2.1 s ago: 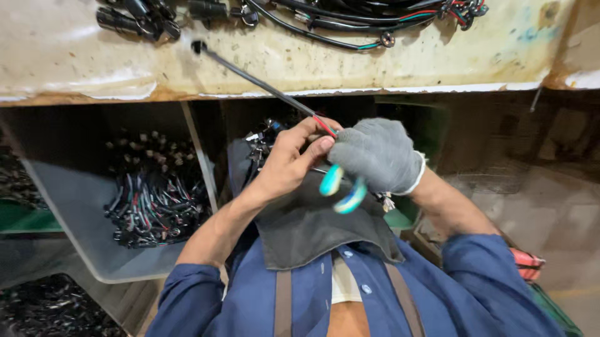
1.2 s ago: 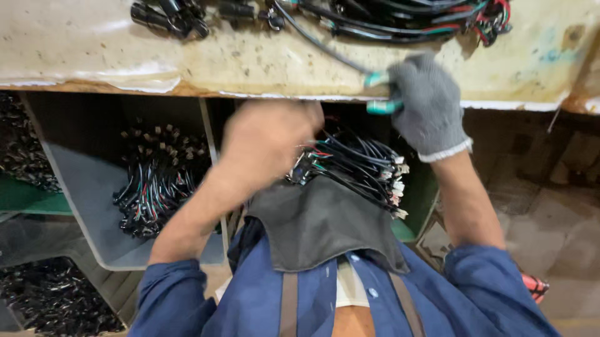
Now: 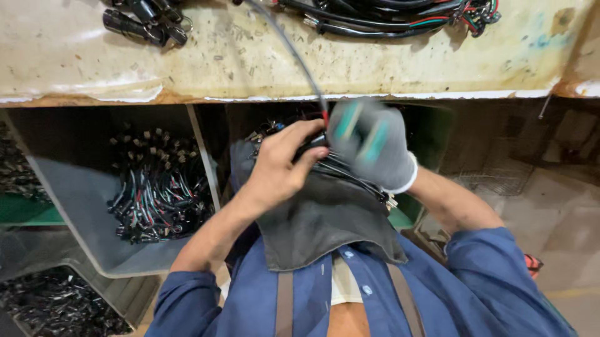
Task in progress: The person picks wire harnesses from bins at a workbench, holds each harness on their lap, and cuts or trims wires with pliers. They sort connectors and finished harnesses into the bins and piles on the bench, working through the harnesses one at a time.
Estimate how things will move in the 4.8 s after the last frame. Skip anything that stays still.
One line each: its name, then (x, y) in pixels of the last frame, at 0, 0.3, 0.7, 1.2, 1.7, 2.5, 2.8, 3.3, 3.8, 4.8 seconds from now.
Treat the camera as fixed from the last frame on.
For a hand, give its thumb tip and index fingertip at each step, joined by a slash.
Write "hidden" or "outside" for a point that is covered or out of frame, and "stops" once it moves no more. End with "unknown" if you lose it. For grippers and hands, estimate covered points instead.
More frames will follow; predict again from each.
teal-handled pliers: (360, 133) (470, 163) (534, 144) (444, 110) (390, 90) (361, 133) (482, 179) (476, 31) (490, 90) (337, 94)
black wire harness: (296, 56) (310, 67) (318, 85) hidden hidden hidden hidden hidden hidden hidden
black wire harness: hidden hidden hidden hidden (306, 53) (265, 76) (277, 98) hidden hidden hidden
black ignition lock barrel: (311, 144) (326, 160) (339, 165) hidden hidden hidden hidden hidden hidden hidden
black ignition lock barrel: hidden hidden hidden hidden hidden (314, 137) (323, 158) hidden hidden hidden
left hand: (326, 149)/(324, 122) (336, 166)/(337, 137) (350, 169)/(355, 138) (310, 174)/(325, 133) outside (329, 137)/(327, 115) (340, 166)/(342, 137) (298, 183)/(297, 156) outside (306, 133)/(305, 112)
right hand: (331, 134)/(331, 121) (353, 139)/(361, 126) (401, 136)/(410, 122) unknown

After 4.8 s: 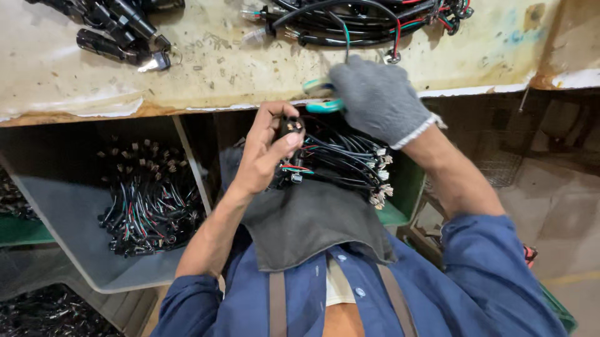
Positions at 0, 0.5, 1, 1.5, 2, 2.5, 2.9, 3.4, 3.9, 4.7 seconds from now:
teal-handled pliers: (322, 96) (333, 132) (429, 147) (333, 24) (445, 48) (361, 60) (363, 193) (356, 136) (445, 109) (381, 72)
black wire harness: (333, 16) (297, 44) (303, 56) (328, 114) (341, 179) (336, 173) hidden hidden hidden hidden
black wire harness: (337, 4) (337, 4) hidden hidden hidden (323, 3) (314, 69) (276, 80) (285, 97) (341, 170)
black ignition lock barrel: (291, 128) (292, 140) (301, 149) (295, 168) (290, 184) (284, 187) hidden hidden hidden hidden
black ignition lock barrel: hidden hidden hidden hidden hidden hidden (308, 151) (305, 151) (313, 167) (284, 189)
left hand: (292, 137)/(290, 116) (305, 137)/(307, 121) (306, 148)/(310, 131) (340, 206)/(357, 162) (282, 211)/(296, 198) (183, 18)/outside (309, 152)/(320, 140) (315, 150)/(317, 134) (306, 163)/(320, 147) (178, 73)/(156, 37)
right hand: (352, 96)/(345, 81) (310, 152)/(311, 139) (327, 139)/(335, 118) (345, 14)/outside (398, 42)/(406, 37) (354, 67)/(364, 52) (333, 163)/(337, 157) (325, 154)/(330, 146) (349, 139)/(356, 115) (406, 68)/(409, 40)

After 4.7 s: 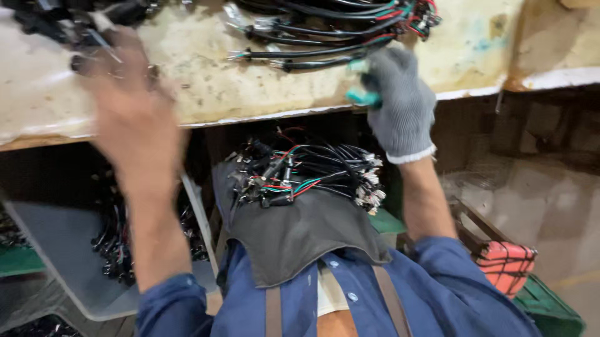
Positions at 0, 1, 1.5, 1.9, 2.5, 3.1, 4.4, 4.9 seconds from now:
teal-handled pliers: (361, 83) (330, 92) (344, 160) (421, 125) (336, 66) (347, 67) (579, 31) (547, 25)
black wire harness: (314, 52) (275, 41) (243, 102) (268, 110) hidden hidden hidden hidden
black wire harness: hidden hidden hidden hidden hidden hidden (461, 39) (531, 132)
black ignition lock barrel: hidden (295, 150) (291, 161) (305, 179) hidden hidden hidden hidden
left hand: (170, 93)/(149, 61) (299, 154)/(305, 139) (304, 162)/(305, 147) (319, 183)/(317, 150) (318, 130)/(314, 93) (322, 87)/(319, 54) (352, 88)/(358, 48) (379, 44)/(386, 8)
right hand: (385, 79)/(384, 53) (339, 90)/(341, 71) (316, 156)/(324, 152) (330, 154)/(332, 136) (364, 52)/(355, 44) (381, 51)/(367, 44) (553, 26)/(550, 13) (563, 75)/(577, 60)

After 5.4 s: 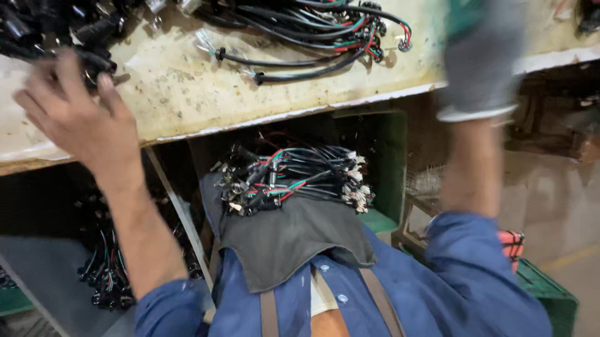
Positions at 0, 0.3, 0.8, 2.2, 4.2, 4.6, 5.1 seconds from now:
teal-handled pliers: (463, 17) (396, 63) (397, 63) (446, 140) (337, 86) (321, 100) (344, 76)
black wire harness: (352, 8) (342, 16) (341, 18) (295, 98) hidden hidden hidden
black wire harness: hidden hidden hidden hidden hidden (282, 60) (293, 66)
black ignition lock barrel: hidden hidden (177, 132) (290, 164) hidden hidden hidden
black ignition lock barrel: hidden hidden hidden hidden hidden (235, 118) (273, 161)
left hand: (117, 77)/(83, 50) (91, 105)/(63, 69) (195, 141)/(183, 115) (296, 166)/(304, 154) (105, 72)/(71, 29) (237, 134)/(235, 100) (280, 169)/(285, 147)
right hand: (422, 27)/(444, 8) (401, 64)/(413, 59) (398, 75)/(411, 73) (355, 150)/(353, 146) (349, 75)/(343, 54) (333, 102)/(330, 84) (329, 92)/(327, 74)

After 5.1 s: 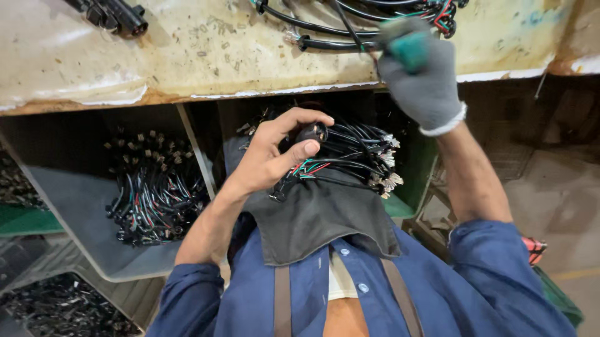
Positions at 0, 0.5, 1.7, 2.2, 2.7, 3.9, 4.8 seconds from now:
teal-handled pliers: (405, 45) (462, 111) hidden outside (367, 63) (421, 52) (456, 146)
black wire harness: (347, 26) (299, 52) (388, 151) hidden hidden hidden hidden
black wire harness: hidden hidden hidden hidden (299, 22) (281, 22) (254, 127)
black ignition lock barrel: hidden hidden hidden hidden outside (300, 120) (311, 154)
left hand: (315, 144)/(324, 121) (325, 144)/(324, 121) (346, 192)/(367, 146) (235, 79)/(235, 47) (231, 44)/(199, 8) (318, 118)/(328, 98) (311, 154)/(318, 137)
right hand: (383, 62)/(385, 40) (369, 116)/(373, 112) outside outside (371, 63)/(386, 49) (391, 50)/(398, 35) (370, 151)/(368, 135)

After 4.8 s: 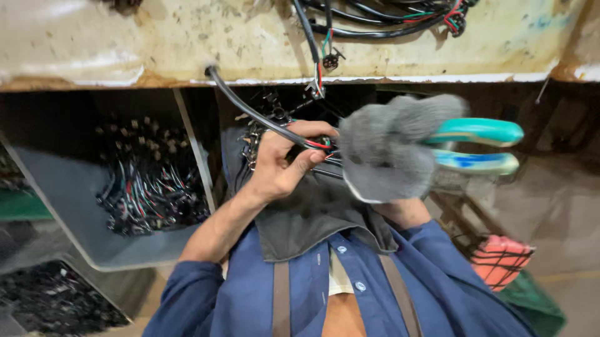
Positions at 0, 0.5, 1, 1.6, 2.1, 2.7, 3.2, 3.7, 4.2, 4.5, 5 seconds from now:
teal-handled pliers: (464, 146) (299, 105) (370, 65) (393, 84) (343, 124) (435, 68) (475, 88) outside (331, 36) (335, 18) (357, 32)
black wire harness: (258, 117) (338, 171) (344, 153) hidden hidden hidden hidden hidden hidden hidden hidden
black wire harness: (307, 33) (305, 32) (309, 12) (302, 4) (245, 68) (251, 74) (277, 73) (360, 152) hidden hidden hidden
black ignition lock barrel: hidden hidden hidden (306, 106) (299, 117) (298, 123) (316, 123) hidden hidden hidden hidden
black ignition lock barrel: hidden hidden hidden outside outside outside outside outside outside outside (309, 121)
left hand: (315, 147)/(323, 131) (286, 172)/(296, 143) outside (309, 113)/(322, 91) (316, 114)/(328, 103) (325, 129)/(329, 99) (332, 131)/(339, 102) (313, 143)/(332, 96) outside outside (309, 113)/(320, 110)
right hand: (376, 147)/(374, 131) (308, 100)/(320, 76) (367, 62)/(388, 43) (351, 85)/(352, 64) (327, 115)/(324, 96) (380, 78)/(382, 68) (416, 99)/(413, 93) (352, 20)/(364, 14) (345, 44)/(346, 15) (356, 28)/outside (362, 41)/outside

